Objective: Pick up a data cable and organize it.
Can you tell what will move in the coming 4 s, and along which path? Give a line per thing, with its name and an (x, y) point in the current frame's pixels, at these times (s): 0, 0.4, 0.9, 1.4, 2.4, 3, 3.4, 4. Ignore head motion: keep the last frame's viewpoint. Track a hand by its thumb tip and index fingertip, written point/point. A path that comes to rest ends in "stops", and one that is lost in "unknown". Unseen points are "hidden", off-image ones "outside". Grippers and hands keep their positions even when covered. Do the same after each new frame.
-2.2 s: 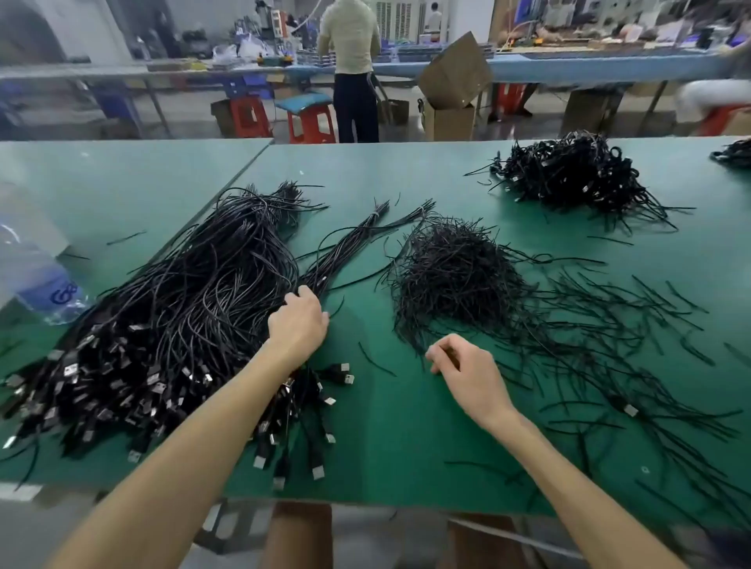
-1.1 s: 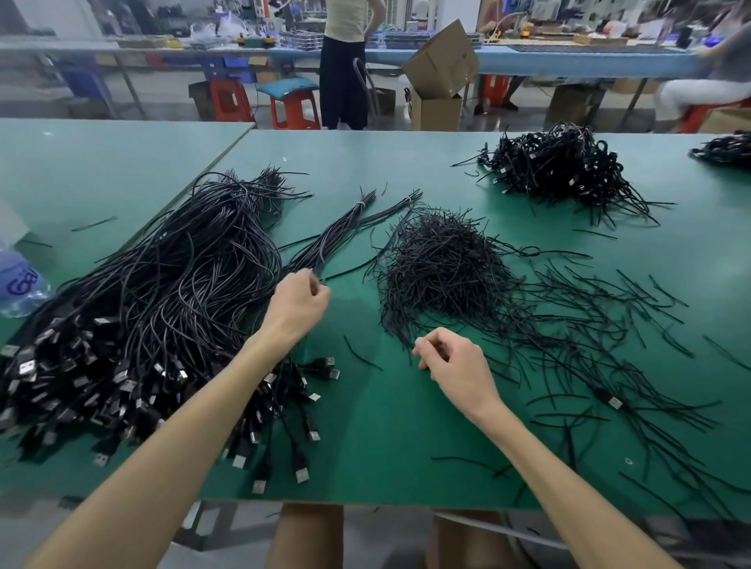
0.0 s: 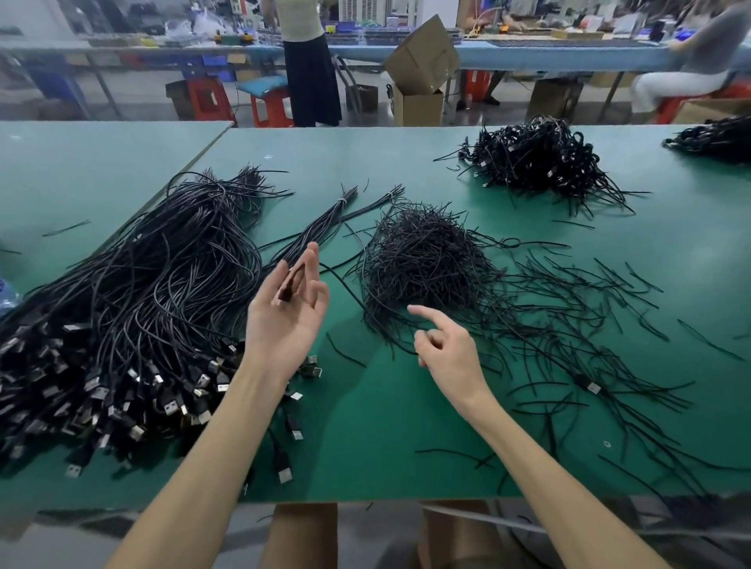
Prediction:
black USB data cable: (300, 277) (340, 307) (363, 299) (406, 344) (415, 365) (371, 332) (380, 340) (378, 329)
left hand: (296, 269)/(319, 257) (291, 247)/(310, 258) (337, 250)/(382, 278) (407, 346)/(397, 383) (428, 372)/(416, 410) (353, 303)/(381, 293) (389, 316)/(398, 356) (362, 308)/(401, 305)
right hand: (420, 331)/(409, 311) (414, 334)/(400, 331) (381, 337)/(379, 335) (400, 351)/(417, 360) (416, 361)/(425, 366) (398, 351)/(400, 345) (400, 347)/(431, 360) (390, 333)/(384, 353)

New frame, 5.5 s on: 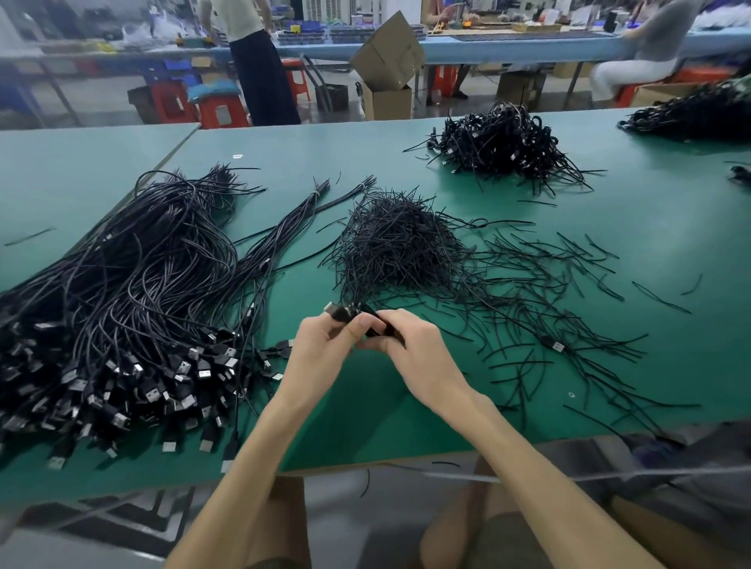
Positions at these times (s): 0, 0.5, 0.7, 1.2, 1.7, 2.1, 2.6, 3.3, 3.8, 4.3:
black USB data cable: (366, 320) (382, 329) (373, 314) (347, 297) (352, 301) (357, 311) (364, 322) (357, 315) (361, 321) (401, 299)
black twist tie: hidden hidden hidden (411, 287) (377, 305) (358, 324) (362, 334) (359, 323) (372, 322) (396, 301)
left hand: (369, 315)/(381, 323) (385, 326)/(372, 343) (364, 309)/(360, 335) (340, 296)/(354, 322) (345, 299)/(355, 327) (349, 300)/(348, 333) (352, 309)/(380, 325) (345, 298)/(360, 338) (340, 305)/(362, 304) (386, 300)/(394, 305)
right hand: (376, 340)/(363, 326) (401, 330)/(392, 336) (393, 317)/(398, 281) (414, 280)/(420, 284) (382, 305)/(387, 315) (359, 324)/(364, 330) (354, 344)/(349, 316) (365, 323)/(371, 331) (379, 319)/(387, 326) (404, 308)/(410, 314)

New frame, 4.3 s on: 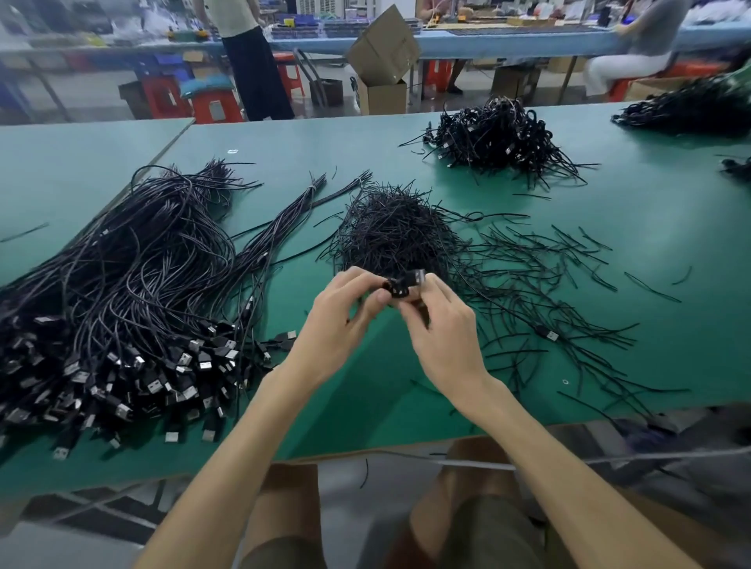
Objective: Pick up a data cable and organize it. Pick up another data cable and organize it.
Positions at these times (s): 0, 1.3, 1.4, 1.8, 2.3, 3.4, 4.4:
black USB data cable: (399, 286) (393, 317) (396, 307) (505, 266) (531, 270) stops
black USB data cable: (542, 331) (542, 331) (542, 331) (522, 318) (500, 304) (357, 329) (379, 319)
black twist tie: (393, 291) (396, 316) (395, 310) (505, 269) hidden hidden hidden
left hand: (384, 290)/(392, 295) (393, 305)/(388, 328) (388, 307)/(388, 317) (379, 302)/(383, 302) (373, 312)/(381, 314) (342, 267)/(375, 287) (379, 285)/(425, 313)
right hand: (402, 297)/(407, 303) (407, 315)/(410, 312) (410, 321)/(411, 291) (510, 275)/(510, 270) (475, 295)/(486, 297) (369, 332)/(371, 341) (394, 333)/(395, 329)

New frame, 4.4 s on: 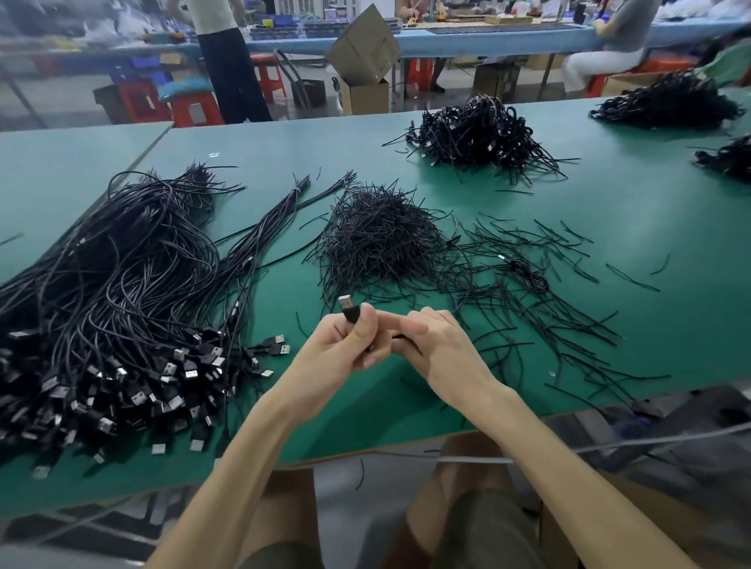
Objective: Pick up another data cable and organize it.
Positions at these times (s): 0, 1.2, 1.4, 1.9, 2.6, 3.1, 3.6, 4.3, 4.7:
black USB data cable: (375, 328) (360, 355) (362, 350) (375, 350) (362, 331) (365, 335) (365, 338) (334, 327) (343, 336)
left hand: (375, 294)/(422, 320) (364, 285)/(392, 314) (369, 299)/(390, 302) (377, 317)/(381, 324) (345, 308)/(355, 326) (333, 303)/(348, 317) (323, 302)/(338, 315) (326, 296)/(337, 286) (319, 295)/(326, 285)
right hand: (390, 339)/(391, 334) (372, 331)/(355, 322) (384, 342)/(354, 330) (390, 305)/(386, 302) (371, 324)/(363, 307) (376, 319)/(375, 319) (403, 307)/(411, 298) (330, 415)/(337, 342) (381, 375)/(353, 333)

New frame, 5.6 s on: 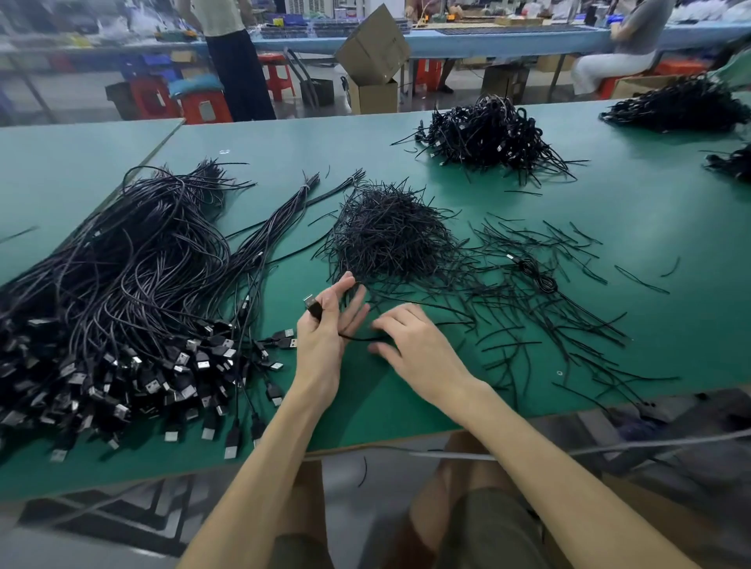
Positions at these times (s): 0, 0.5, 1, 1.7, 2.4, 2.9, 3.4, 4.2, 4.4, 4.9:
black USB data cable: (361, 338) (356, 327) (374, 330) (387, 314) (394, 345) (379, 317) (349, 313) (392, 334) (388, 312) (368, 330)
left hand: (331, 292)/(352, 286) (303, 281)/(332, 287) (358, 277)/(386, 322) (397, 314)/(420, 317) (404, 343)/(394, 386) (378, 311)/(397, 303) (323, 275)/(362, 278) (406, 344)/(394, 376) (397, 317)/(415, 327) (356, 292)/(367, 297)
right hand: (372, 343)/(376, 324) (363, 327)/(370, 345) (381, 333)/(419, 352) (394, 283)/(410, 332) (411, 303)/(436, 314) (394, 259)/(394, 295) (387, 325)/(396, 324) (419, 292)/(419, 311) (405, 282)/(405, 308) (378, 343)/(392, 366)

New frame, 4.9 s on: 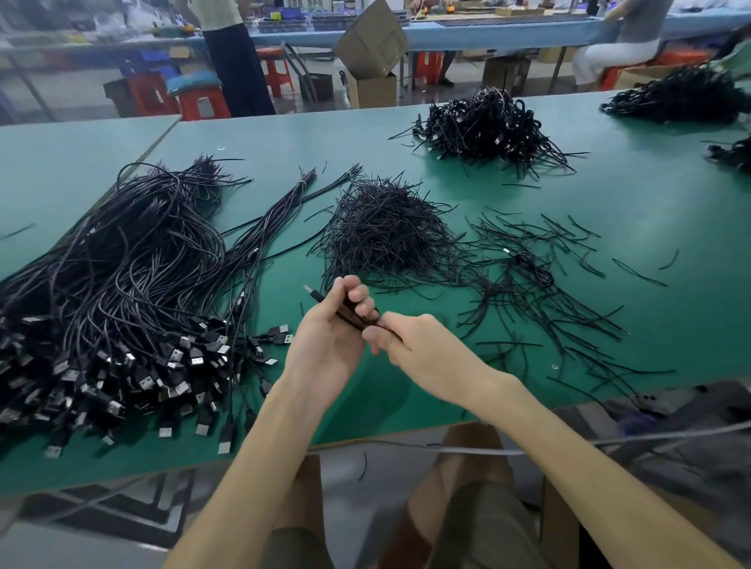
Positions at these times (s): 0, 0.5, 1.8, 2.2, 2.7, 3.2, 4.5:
black USB data cable: (356, 317) (365, 318) (370, 329) (375, 324) (352, 296) (345, 295) (364, 300)
black twist tie: hidden hidden hidden hidden (433, 296) (424, 287) (365, 319)
left hand: (344, 280)/(354, 285) (363, 285)/(377, 306) (370, 327)/(348, 333) (377, 325)/(360, 346) (344, 298)/(349, 327) (336, 298)/(342, 323) (348, 301)/(359, 325)
right hand: (365, 329)/(379, 351) (363, 334)/(354, 300) (378, 339)/(373, 339) (389, 332)/(378, 325) (431, 297)/(439, 292) (422, 284)/(417, 293) (370, 313)/(368, 321)

